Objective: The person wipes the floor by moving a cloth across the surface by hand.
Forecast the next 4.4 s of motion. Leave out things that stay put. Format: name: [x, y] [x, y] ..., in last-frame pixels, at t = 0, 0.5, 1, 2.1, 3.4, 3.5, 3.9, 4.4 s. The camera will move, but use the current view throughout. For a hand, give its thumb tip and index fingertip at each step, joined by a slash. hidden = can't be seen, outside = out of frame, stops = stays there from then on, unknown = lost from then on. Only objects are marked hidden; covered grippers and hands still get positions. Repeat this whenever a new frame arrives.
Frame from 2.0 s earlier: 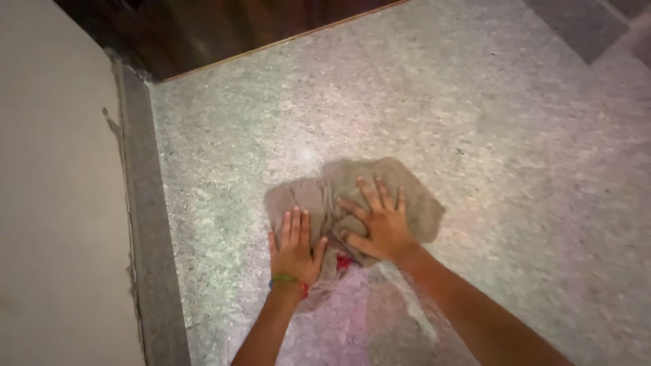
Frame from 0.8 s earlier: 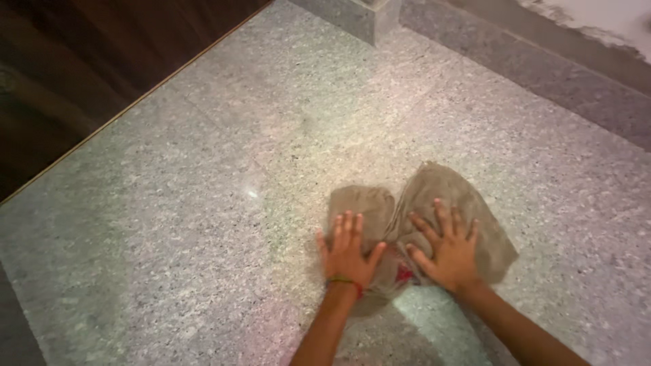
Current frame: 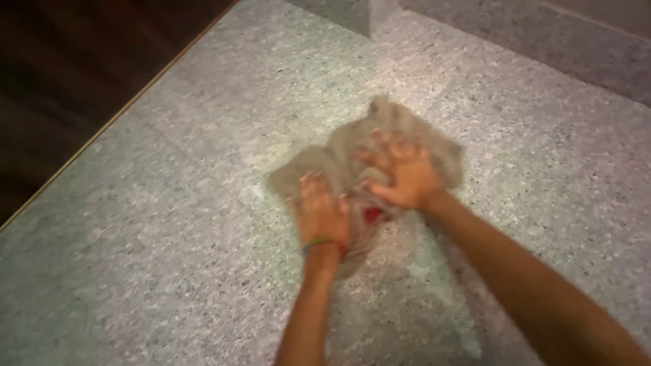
brown cleaning cloth: [361, 178] [455, 221] [293, 256] [618, 177] [627, 299] outside outside outside
left hand: [344, 196]/[319, 173] [424, 233]/[407, 198] [276, 268]/[251, 241] [572, 170]/[556, 136] [582, 296]/[578, 250] [613, 290]/[605, 245] outside outside
right hand: [364, 184]/[362, 155] [449, 241]/[460, 200] [295, 285]/[278, 244] [622, 189]/outside outside outside outside outside

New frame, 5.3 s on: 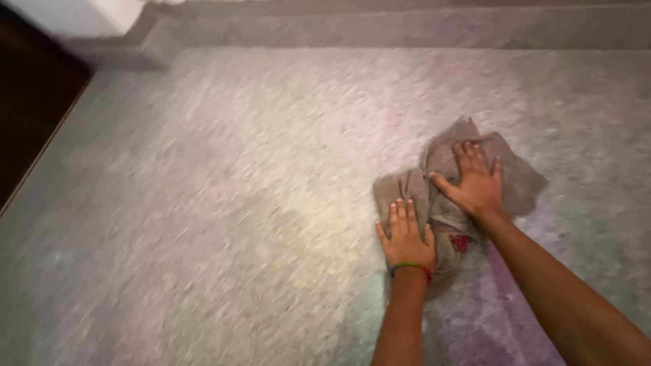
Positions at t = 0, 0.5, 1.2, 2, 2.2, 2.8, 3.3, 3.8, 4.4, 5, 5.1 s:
brown cleaning cloth: [446, 198] [290, 283] [313, 292] [250, 287] [277, 303] [216, 258] [183, 331] outside [114, 355] outside outside
left hand: [429, 226]/[408, 200] [281, 314]/[258, 296] [294, 298]/[272, 270] [236, 294]/[212, 269] [262, 299]/[245, 266] [196, 257]/[172, 236] [156, 342]/[121, 340] outside outside outside outside
right hand: [433, 177]/[460, 144] [278, 266]/[281, 230] [308, 291]/[314, 254] [245, 293]/[259, 254] [273, 313]/[293, 276] [214, 261]/[218, 228] [184, 327]/[179, 295] outside/[207, 328] [104, 362]/[88, 324] outside outside

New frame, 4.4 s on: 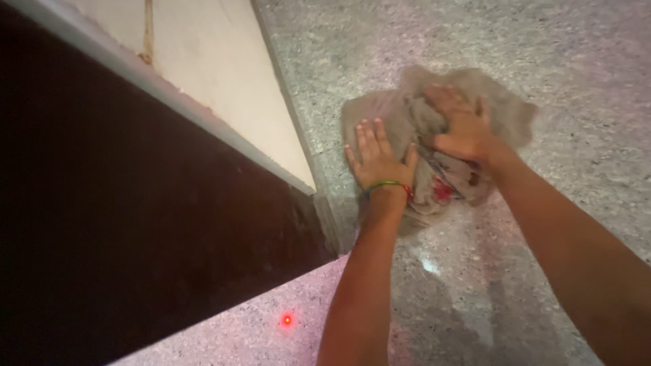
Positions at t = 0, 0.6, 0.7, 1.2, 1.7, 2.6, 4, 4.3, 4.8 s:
brown cleaning cloth: [429, 142] [407, 213] [408, 223] [427, 238] outside [596, 327] outside outside outside
left hand: [414, 147]/[375, 121] [396, 214]/[357, 196] [397, 233]/[360, 210] [417, 237]/[386, 208] [628, 184]/[595, 135] [569, 310]/[578, 260] outside outside outside
right hand: [421, 140]/[432, 88] [411, 218]/[378, 182] [412, 235]/[377, 197] [422, 247]/[431, 202] outside [613, 354]/[647, 323] outside outside outside

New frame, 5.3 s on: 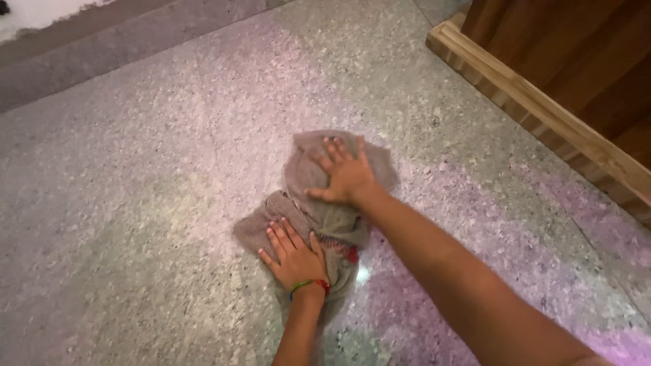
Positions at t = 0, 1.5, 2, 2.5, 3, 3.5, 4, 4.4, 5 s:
brown cleaning cloth: [317, 216] [476, 263] [411, 331] outside outside outside outside outside outside
left hand: [313, 235]/[283, 220] [457, 287]/[419, 267] [398, 349]/[359, 330] outside outside outside outside outside outside
right hand: [306, 193]/[314, 151] [464, 218]/[471, 179] [391, 318]/[392, 251] outside outside/[294, 325] outside/[218, 335] outside outside outside

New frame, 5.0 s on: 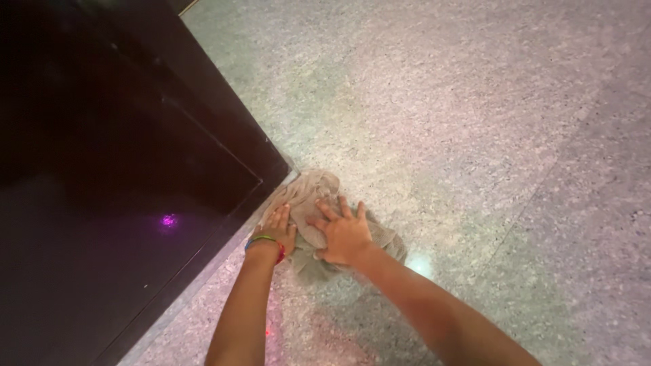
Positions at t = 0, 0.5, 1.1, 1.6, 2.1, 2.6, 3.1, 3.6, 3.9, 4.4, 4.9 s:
brown cleaning cloth: [320, 226] [391, 201] [477, 178] [420, 222] [380, 183] [585, 180] [403, 221] [539, 119] outside outside outside
left hand: [294, 225]/[286, 205] [373, 226]/[351, 197] [419, 197]/[405, 163] [414, 155]/[395, 157] [375, 139]/[363, 119] [448, 144]/[455, 109] [451, 138]/[469, 110] [497, 120]/[510, 87] [583, 117]/[599, 82] outside outside
right hand: [316, 260]/[309, 217] [406, 222]/[407, 190] [492, 160]/[490, 150] [397, 257]/[387, 214] [356, 196]/[363, 173] [546, 193]/[566, 164] [387, 238]/[379, 221] [531, 133]/[542, 106] outside outside outside

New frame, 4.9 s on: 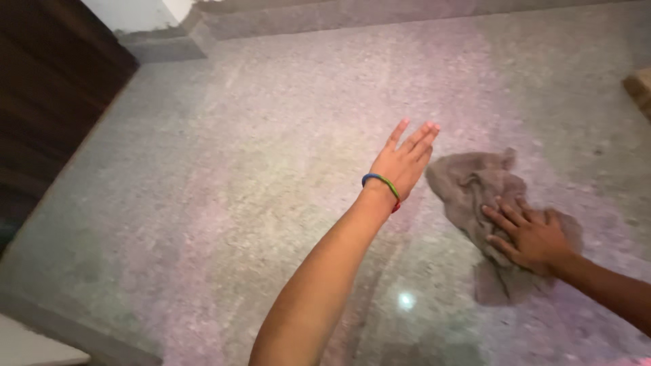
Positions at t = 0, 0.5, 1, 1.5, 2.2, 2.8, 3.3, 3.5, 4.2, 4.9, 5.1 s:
brown cleaning cloth: [496, 219] [338, 233] [393, 170] [440, 152] [188, 335] [256, 192] [236, 229] [189, 302] [244, 145] [279, 192] [225, 247]
left hand: [414, 165]/[426, 146] [332, 153]/[336, 134] [356, 146]/[344, 119] [289, 160]/[277, 137] [147, 247]/[119, 232] [157, 241]/[125, 227] [154, 233]/[122, 223] [140, 250]/[107, 243] [173, 200]/[143, 193] [171, 193]/[135, 182] [179, 205]/[145, 196]
right hand: [491, 243]/[486, 209] [305, 265]/[307, 240] [391, 172]/[408, 154] [413, 167]/[431, 143] [187, 355]/[174, 345] [261, 196]/[263, 173] [227, 267]/[221, 245] [185, 332]/[177, 325] [248, 148]/[254, 128] [259, 223]/[264, 202] [211, 294]/[207, 277]

